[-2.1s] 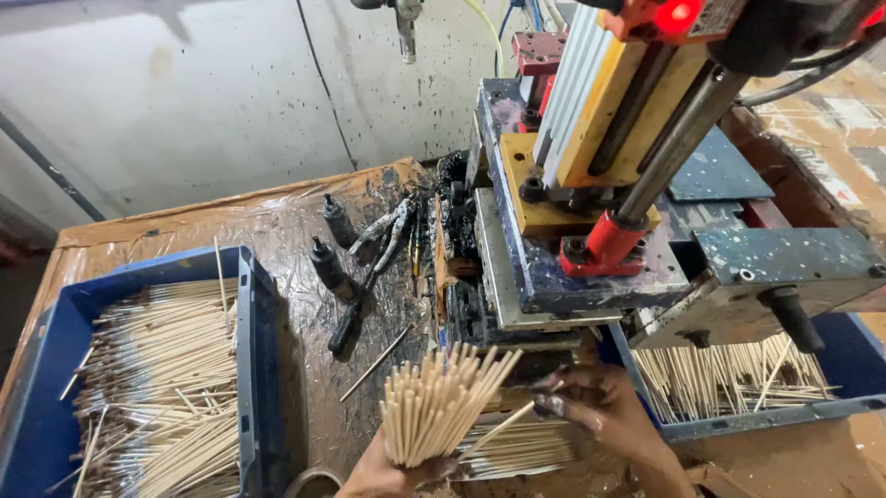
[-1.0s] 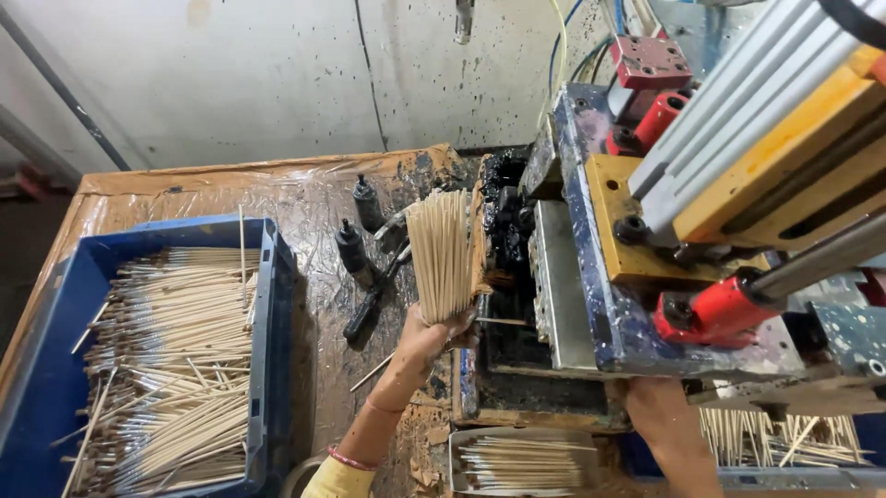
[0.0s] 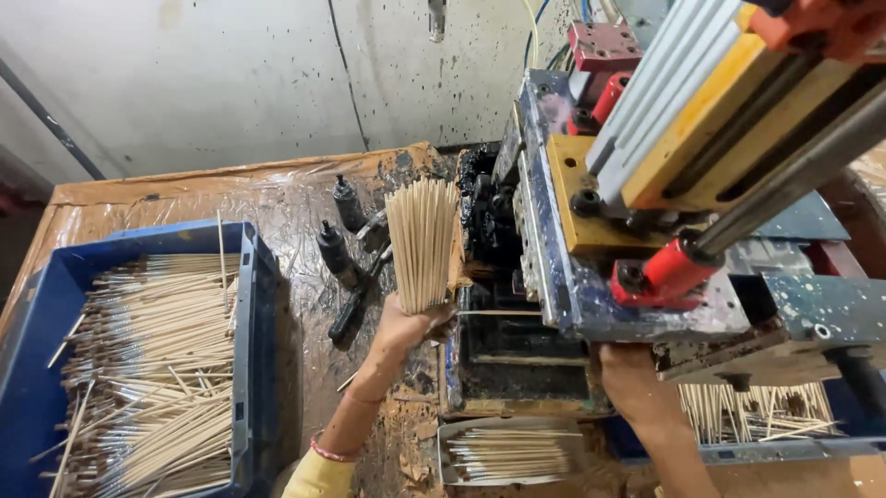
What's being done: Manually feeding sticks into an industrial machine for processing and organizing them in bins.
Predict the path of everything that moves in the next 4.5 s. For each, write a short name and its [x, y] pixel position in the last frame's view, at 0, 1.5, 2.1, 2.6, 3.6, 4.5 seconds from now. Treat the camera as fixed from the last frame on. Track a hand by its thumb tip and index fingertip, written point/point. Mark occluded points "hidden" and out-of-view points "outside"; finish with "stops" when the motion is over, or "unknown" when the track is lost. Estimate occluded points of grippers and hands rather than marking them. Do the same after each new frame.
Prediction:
bundle of wooden sticks: [422, 249] [391, 281] [407, 273] [406, 275] [426, 258] [421, 245]
single wooden stick: hidden [451, 266] [514, 339] [531, 333] hidden hidden
single wooden stick: hidden hidden hidden [464, 268] [484, 317] hidden
left hand: [451, 305]/[450, 302] [428, 318]/[429, 316] [443, 336]/[442, 324] [435, 325]/[438, 318] [441, 315]/[448, 306] [447, 307]/[447, 304]
right hand: [604, 351]/[599, 319] [635, 384]/[649, 367] [587, 354]/[581, 338] [618, 367]/[617, 347] [606, 366]/[593, 342] [600, 346]/[594, 324]

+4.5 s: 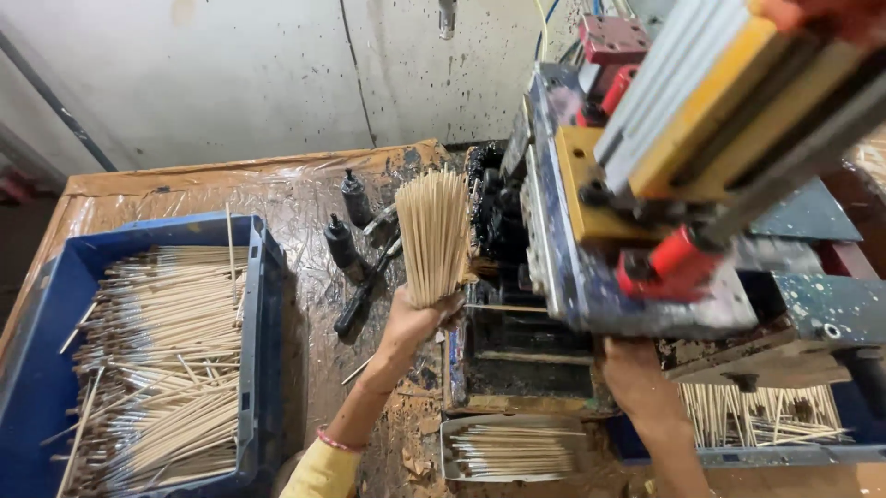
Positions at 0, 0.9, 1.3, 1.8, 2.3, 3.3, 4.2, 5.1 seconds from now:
bundle of wooden sticks: [432, 239] [450, 339] [428, 245] [384, 288] [435, 242] [430, 303] [406, 290] [397, 269]
single wooden stick: hidden [522, 397] [507, 310] hidden hidden hidden hidden hidden
single wooden stick: hidden hidden hidden [470, 295] [525, 311] hidden hidden hidden
single wooden stick: hidden hidden hidden hidden hidden hidden [512, 317] [560, 346]
left hand: [456, 301]/[455, 299] [454, 394]/[463, 367] [454, 302]/[457, 301] [420, 338]/[419, 334] [459, 300]/[462, 298] [454, 376]/[454, 345] [436, 346]/[436, 332] [431, 321]/[432, 308]
right hand: [606, 345]/[601, 323] [599, 398]/[596, 383] [619, 361]/[612, 341] [681, 423]/[692, 424] [610, 346]/[601, 323] [590, 383]/[587, 373] [646, 396]/[655, 402] [646, 380]/[653, 364]

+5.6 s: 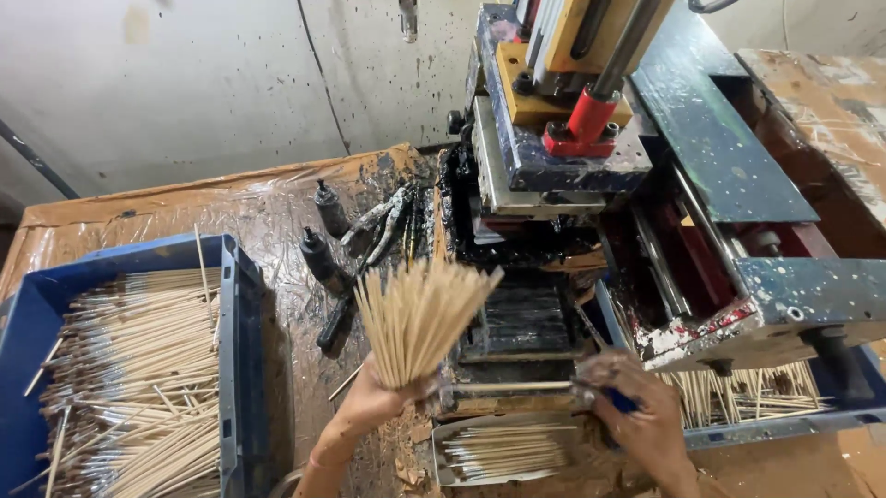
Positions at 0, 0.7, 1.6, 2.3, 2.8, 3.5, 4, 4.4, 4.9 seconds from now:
bundle of wooden sticks: [415, 322] [369, 296] [413, 261] [414, 328] [407, 260] [414, 309] [385, 278] [343, 363] [397, 249]
single wooden stick: hidden [437, 283] [476, 320] hidden hidden hidden hidden hidden hidden
single wooden stick: hidden hidden hidden [509, 385] [472, 317] hidden hidden hidden hidden
single wooden stick: hidden hidden hidden hidden hidden [509, 371] [472, 319] hidden hidden
single wooden stick: hidden hidden hidden hidden hidden hidden hidden [422, 335] [486, 312]
left hand: [437, 377]/[438, 352] [409, 345]/[408, 336] [439, 321]/[442, 321] [432, 386]/[435, 366] [435, 314]/[436, 307] [434, 365]/[435, 350] [432, 326]/[432, 316] [397, 377]/[398, 374] [438, 307]/[435, 299]
right hand: [581, 383]/[578, 369] [678, 402]/[679, 395] [597, 355]/[594, 328] [585, 389]/[587, 370] [595, 355]/[591, 329] [580, 374]/[580, 359] [596, 358]/[597, 335] [658, 392]/[665, 391] [595, 354]/[588, 335]

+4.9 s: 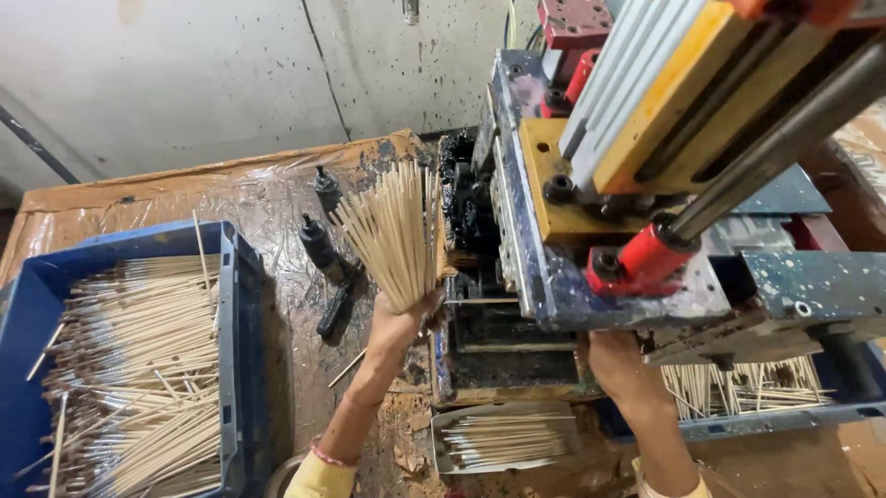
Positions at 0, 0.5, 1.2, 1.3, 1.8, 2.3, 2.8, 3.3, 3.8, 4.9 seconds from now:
bundle of wooden sticks: [393, 238] [359, 297] [399, 244] [391, 247] [327, 300] [401, 243] [363, 268] [349, 375] [352, 367] [412, 249]
single wooden stick: hidden [426, 291] [481, 308] [464, 307] hidden hidden hidden hidden hidden hidden
single wooden stick: hidden hidden hidden hidden [415, 293] [484, 310] [514, 335] [584, 355] hidden hidden
single wooden stick: hidden hidden hidden hidden hidden hidden hidden hidden [463, 357] [476, 306]
left hand: [436, 296]/[432, 288] [402, 343]/[395, 324] [434, 301]/[436, 294] [425, 308]/[428, 298] [379, 350]/[378, 339] [440, 310]/[441, 310] [400, 320]/[399, 310] [410, 383]/[405, 378] [427, 441]/[427, 413] [435, 303]/[439, 294]
right hand: [594, 341]/[587, 322] [688, 370]/[691, 385] [586, 352]/[581, 341] [582, 357]/[579, 345] [716, 429]/[721, 415] [579, 345]/[578, 319] [608, 360]/[605, 350] [683, 394]/[684, 395] [580, 385]/[586, 366] [596, 352]/[597, 327]

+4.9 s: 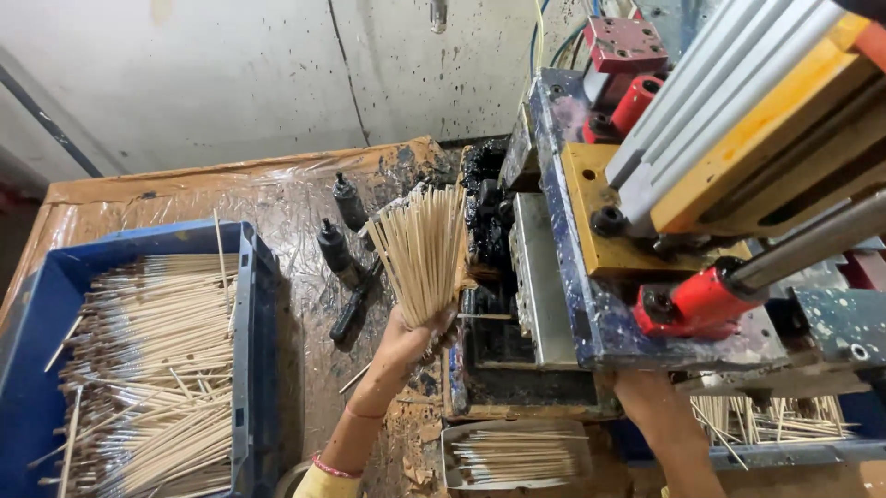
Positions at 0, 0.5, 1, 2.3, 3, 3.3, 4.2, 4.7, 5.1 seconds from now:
bundle of wooden sticks: [421, 257] [421, 331] [415, 250] [417, 258] [416, 294] [417, 251] [417, 287] [416, 263] [431, 325]
single wooden stick: hidden [532, 384] [491, 310] hidden hidden hidden hidden hidden hidden
single wooden stick: hidden hidden hidden hidden [516, 362] [498, 313] hidden hidden hidden
single wooden stick: hidden hidden hidden hidden hidden hidden [518, 359] [483, 322] hidden
left hand: [443, 313]/[448, 304] [438, 378]/[438, 359] [443, 304]/[447, 300] [438, 310]/[444, 303] [442, 355]/[443, 351] [437, 318]/[441, 305] [442, 348]/[443, 336] [437, 322]/[442, 312] [432, 386]/[430, 383]
right hand: [606, 368]/[608, 342] [630, 414]/[637, 413] [604, 357]/[597, 336] [606, 360]/[609, 329] [592, 374]/[589, 364] [610, 354]/[604, 327] [597, 372]/[596, 354] [610, 379]/[612, 355] [645, 399]/[643, 381]

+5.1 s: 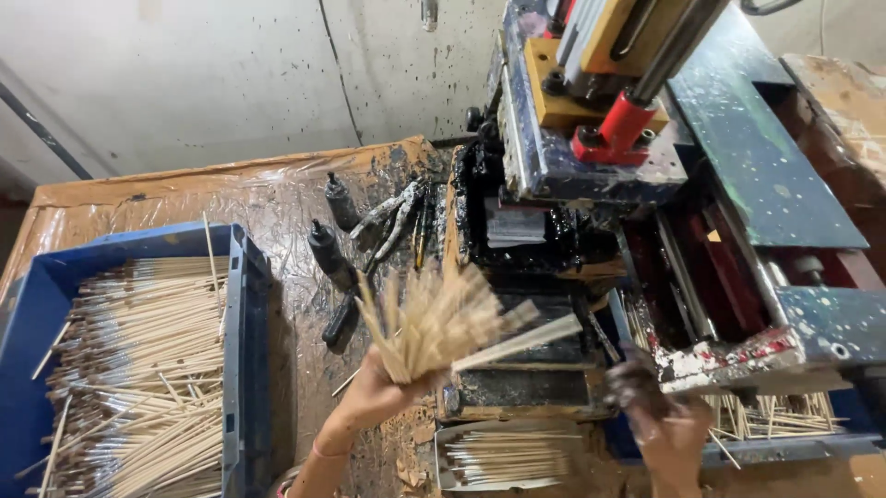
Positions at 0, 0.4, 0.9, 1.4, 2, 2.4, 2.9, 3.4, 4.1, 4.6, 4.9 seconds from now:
bundle of wooden sticks: [426, 322] [419, 249] [373, 384] [417, 341] [372, 350] [477, 425] [414, 254] [337, 361] [424, 360] [414, 258] [409, 250]
single wooden stick: [515, 343] [499, 313] hidden hidden hidden hidden hidden hidden hidden hidden hidden
single wooden stick: hidden hidden hidden [516, 391] [529, 336] hidden hidden hidden hidden hidden hidden
single wooden stick: hidden hidden hidden hidden hidden [529, 393] [483, 313] hidden hidden hidden hidden
single wooden stick: hidden hidden hidden hidden hidden hidden hidden [400, 337] [503, 405] [513, 317] [510, 306]
left hand: [427, 382]/[425, 379] [443, 315]/[442, 307] [399, 378]/[400, 363] [443, 380]/[446, 366] [413, 362]/[412, 351] [446, 400]/[444, 395] [446, 305]/[450, 299] [379, 391]/[384, 386] [438, 410]/[443, 396] [437, 319]/[440, 317] [440, 308]/[441, 306]
right hand: [636, 394]/[634, 377] [598, 353]/[587, 324] [663, 383]/[664, 377] [587, 389]/[589, 380] [636, 366]/[630, 358] [603, 397]/[605, 377] [594, 361]/[595, 328] [655, 403]/[660, 398] [584, 420]/[578, 401] [581, 329]/[575, 314] [581, 333]/[579, 315]

